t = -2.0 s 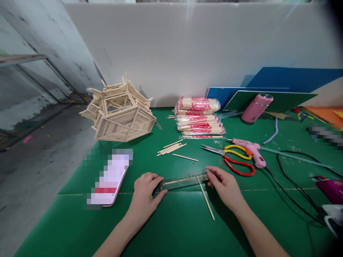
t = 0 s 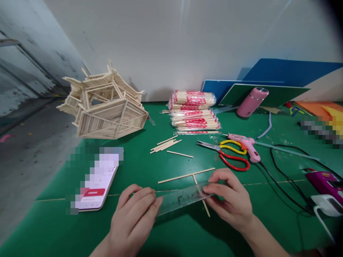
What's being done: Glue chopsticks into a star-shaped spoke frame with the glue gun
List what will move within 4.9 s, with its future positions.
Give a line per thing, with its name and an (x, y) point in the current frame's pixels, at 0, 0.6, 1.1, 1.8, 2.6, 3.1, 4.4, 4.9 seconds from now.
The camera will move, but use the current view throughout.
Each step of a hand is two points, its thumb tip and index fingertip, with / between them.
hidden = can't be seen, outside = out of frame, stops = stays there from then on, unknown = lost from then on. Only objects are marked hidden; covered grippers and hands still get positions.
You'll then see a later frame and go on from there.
clear plastic ruler: (183, 198) (183, 200) (183, 199) (182, 199) (181, 194) (179, 178) (176, 173) (175, 172)
long wooden chopstick: (186, 176) (186, 176) (186, 176) (186, 176) (186, 176) (186, 176) (178, 176) (178, 174)
left hand: (156, 204)/(163, 206) (157, 202)/(164, 207) (156, 199)/(163, 203) (156, 199)/(162, 201) (159, 195)/(163, 198) (157, 194)/(156, 177) (154, 191)/(161, 183) (156, 189)/(161, 183)
right hand: (207, 194)/(204, 191) (210, 197)/(207, 194) (208, 197)/(207, 197) (208, 197)/(206, 194) (192, 201)/(187, 183) (194, 181)/(190, 169) (184, 175)/(179, 165) (185, 174)/(179, 165)

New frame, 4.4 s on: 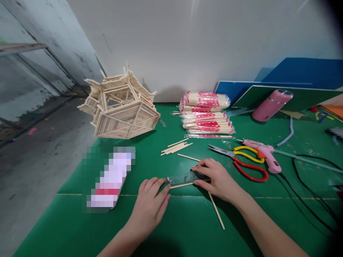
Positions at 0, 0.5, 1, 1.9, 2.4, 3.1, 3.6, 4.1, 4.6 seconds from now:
clear plastic ruler: (188, 178) (187, 177) (187, 176) (187, 177) (187, 176) (188, 176) (191, 175) stops
long wooden chopstick: (193, 183) (193, 182) (195, 180) (196, 180) (196, 180) (196, 180) (197, 178) stops
left hand: (166, 194)/(173, 187) (167, 193)/(173, 187) (166, 194)/(173, 187) (170, 187)/(173, 177) (170, 187)/(173, 178) (179, 184)/(179, 175) (189, 180)/(189, 175) stops
right hand: (197, 181)/(192, 170) (198, 180)/(191, 169) (200, 180)/(193, 171) (200, 181)/(194, 172) (199, 181)/(194, 172) (199, 180)/(194, 171) (200, 179)/(194, 171) (200, 179)/(194, 171) (207, 179)/(203, 176)

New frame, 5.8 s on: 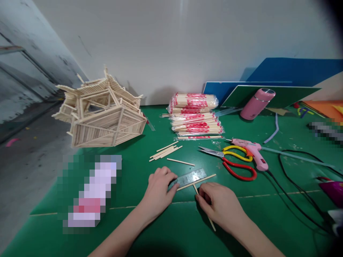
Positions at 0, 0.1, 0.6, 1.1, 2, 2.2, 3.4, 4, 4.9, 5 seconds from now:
clear plastic ruler: (185, 180) (185, 180) (181, 183) (179, 182) (179, 181) (179, 181) (177, 185) (177, 184) stops
left hand: (177, 183)/(179, 180) (173, 179)/(178, 177) (166, 207)/(170, 195) (187, 209)/(180, 191) (186, 207)/(181, 191) (186, 208)/(181, 191) (155, 204)/(161, 190) (157, 198)/(162, 189) (157, 198)/(162, 191) (157, 198)/(163, 192)
right hand: (200, 194)/(204, 201) (200, 195)/(204, 201) (206, 187)/(204, 185) (206, 177)/(199, 169) (210, 180)/(201, 160) (209, 180)/(200, 161) (205, 182)/(200, 165) (205, 182)/(200, 172) (205, 181)/(203, 177) (205, 181)/(203, 177)

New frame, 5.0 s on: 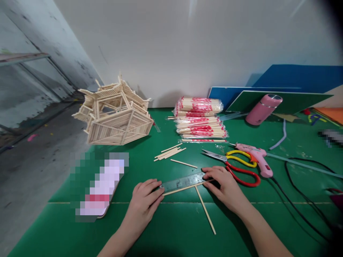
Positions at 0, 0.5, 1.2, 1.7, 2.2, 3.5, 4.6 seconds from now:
clear plastic ruler: (182, 183) (183, 182) (184, 181) (184, 180) (186, 180) (192, 187) (191, 190)
left hand: (160, 196)/(165, 190) (160, 195)/(165, 192) (160, 196)/(166, 190) (178, 193)/(183, 187) (183, 191)/(189, 188) (183, 188)/(190, 193) (191, 189)/(188, 192)
right hand: (207, 183)/(205, 179) (208, 182)/(204, 179) (208, 183)/(204, 179) (208, 182)/(204, 175) (209, 183)/(204, 175) (223, 193)/(220, 194) (204, 198)/(206, 203)

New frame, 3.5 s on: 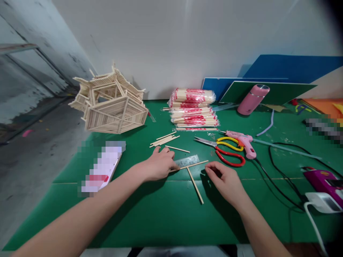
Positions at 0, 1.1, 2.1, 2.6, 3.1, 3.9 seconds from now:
shorter wooden chopstick: (195, 185) (194, 186) (200, 184) (203, 185) (192, 165) hidden
left hand: (174, 168)/(181, 172) (182, 169)/(179, 172) (180, 170)/(179, 173) (184, 171)/(181, 176) stops
right hand: (209, 170)/(206, 172) (193, 176)/(195, 180) (194, 172)/(192, 177) (194, 172)/(193, 177) (195, 161)/(207, 136) (189, 165)/(200, 139)

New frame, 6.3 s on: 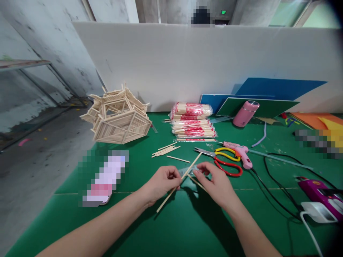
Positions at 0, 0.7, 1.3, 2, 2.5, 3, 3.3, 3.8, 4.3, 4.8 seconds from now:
long wooden chopstick: (181, 181) (182, 178) (182, 176) (182, 176) (181, 174) (184, 178) (184, 181) (187, 184) (183, 185) (186, 182)
shorter wooden chopstick: (200, 186) (188, 179) hidden hidden (191, 175) (199, 182) (200, 184) (201, 181) stops
left hand: (183, 182)/(182, 183) (186, 177)/(184, 180) (186, 175)/(192, 173) (186, 175)/(191, 173) (184, 173)/(185, 175) (186, 178)/(183, 185) (185, 181)/(185, 190) (190, 181)/(187, 188) (186, 178)/(182, 187) (189, 175)/(185, 184)
right hand: (194, 172)/(195, 170) (187, 176)/(186, 185) (187, 175)/(181, 177) (188, 176)/(181, 177) (188, 174)/(184, 173) (187, 177)/(189, 186) (188, 180)/(187, 189) (191, 177)/(189, 182) (190, 179)/(184, 179) (192, 177)/(189, 183)

